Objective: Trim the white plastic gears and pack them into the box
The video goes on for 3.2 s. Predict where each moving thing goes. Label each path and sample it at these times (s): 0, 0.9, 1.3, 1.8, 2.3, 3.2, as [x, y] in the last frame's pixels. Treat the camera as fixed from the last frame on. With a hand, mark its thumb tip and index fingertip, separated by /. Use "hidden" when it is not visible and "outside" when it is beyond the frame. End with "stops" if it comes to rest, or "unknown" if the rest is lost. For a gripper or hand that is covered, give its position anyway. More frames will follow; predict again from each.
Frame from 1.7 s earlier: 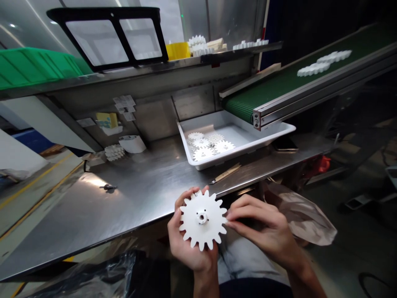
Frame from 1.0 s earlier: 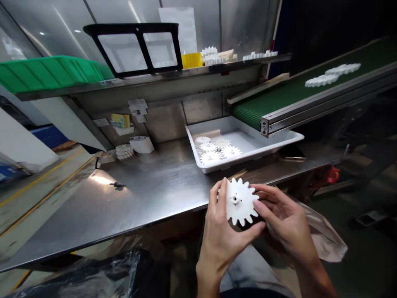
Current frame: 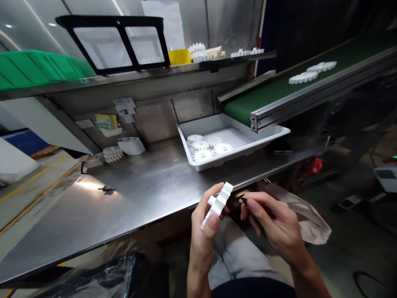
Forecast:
white plastic gear: [217, 205] [228, 207] [228, 207] [229, 207] [228, 206] [233, 206]
wooden-handled trimming knife: [244, 199] [252, 197] [252, 197] [252, 196] [251, 196] [271, 199]
left hand: [211, 209]/[223, 188] [227, 207]/[239, 193] [228, 207]/[239, 192] [230, 206]/[238, 192] [230, 205]/[237, 192] [233, 202]/[243, 196]
right hand: [249, 201]/[241, 198] [250, 203]/[242, 187] [250, 204]/[244, 187] [251, 203]/[244, 185] [250, 203]/[241, 185] [251, 195]/[245, 196]

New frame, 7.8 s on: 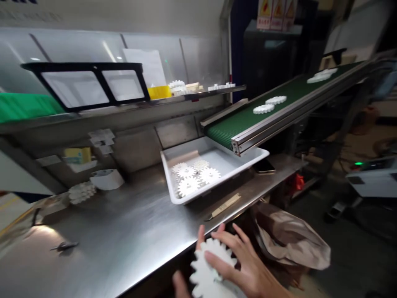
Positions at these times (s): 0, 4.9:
white plastic gear: [214, 272] [224, 260]
red air blow gun with metal nozzle: [299, 181] [270, 291]
left hand: [202, 252]/[215, 230] [216, 251]/[221, 242]
right hand: [217, 291]/[206, 264] [268, 297]/outside

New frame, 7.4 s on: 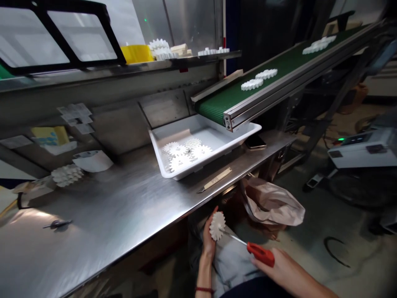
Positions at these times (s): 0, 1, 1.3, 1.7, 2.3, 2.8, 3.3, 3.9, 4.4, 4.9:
white plastic gear: [217, 226] [215, 225] [212, 226] [222, 236] [213, 224] [214, 226] [235, 225] [220, 230] [214, 234] [213, 240]
red air blow gun with metal nozzle: [259, 252] [308, 154] [302, 155] [291, 157] stops
left hand: [213, 217]/[215, 209] [207, 216]/[212, 211] [204, 219]/[209, 213] [208, 220]/[219, 213] [178, 211]/[195, 186] [172, 227]/[188, 195] [210, 220]/[206, 211] [191, 212]/[210, 192] [185, 214]/[209, 199] [186, 215]/[207, 201]
right hand: [254, 255]/[262, 261] [300, 150]/[297, 149] unknown

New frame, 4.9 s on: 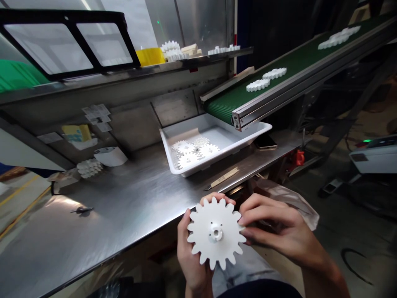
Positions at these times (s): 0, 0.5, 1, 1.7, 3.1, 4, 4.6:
left hand: [191, 208]/[211, 196] [194, 207]/[213, 197] [193, 209]/[212, 195] [193, 210]/[211, 195] [194, 212]/[208, 193] [195, 211]/[217, 201] [180, 215]/[204, 197]
right hand: [241, 231]/[238, 228] [241, 229]/[241, 229] [241, 223]/[243, 221] [243, 223]/[246, 221] [249, 215]/[252, 218] [249, 237]/[247, 234] [246, 217]/[247, 216]

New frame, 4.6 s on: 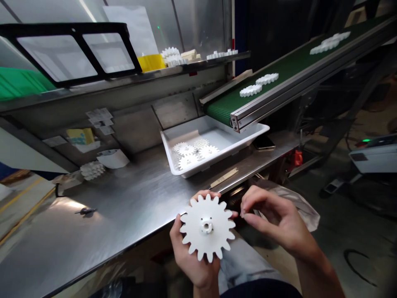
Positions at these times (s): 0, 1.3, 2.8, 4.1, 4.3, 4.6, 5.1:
white plastic gear: [207, 228] [211, 227] [207, 233] [210, 210] [207, 214] [201, 220] [208, 226]
wooden-handled trimming knife: [222, 178] [222, 178] [222, 178] [222, 178] [223, 182] [234, 193] [227, 207]
left hand: [180, 212]/[203, 196] [181, 213]/[200, 196] [169, 224]/[197, 200] [219, 213]/[203, 187] [205, 220]/[206, 191] [186, 215]/[211, 200] [187, 212]/[213, 219]
right hand: [242, 214]/[244, 213] [237, 227]/[234, 224] [233, 235]/[229, 231] [221, 198]/[212, 187] [221, 195]/[213, 190] [234, 192]/[227, 190] [233, 208]/[220, 194]

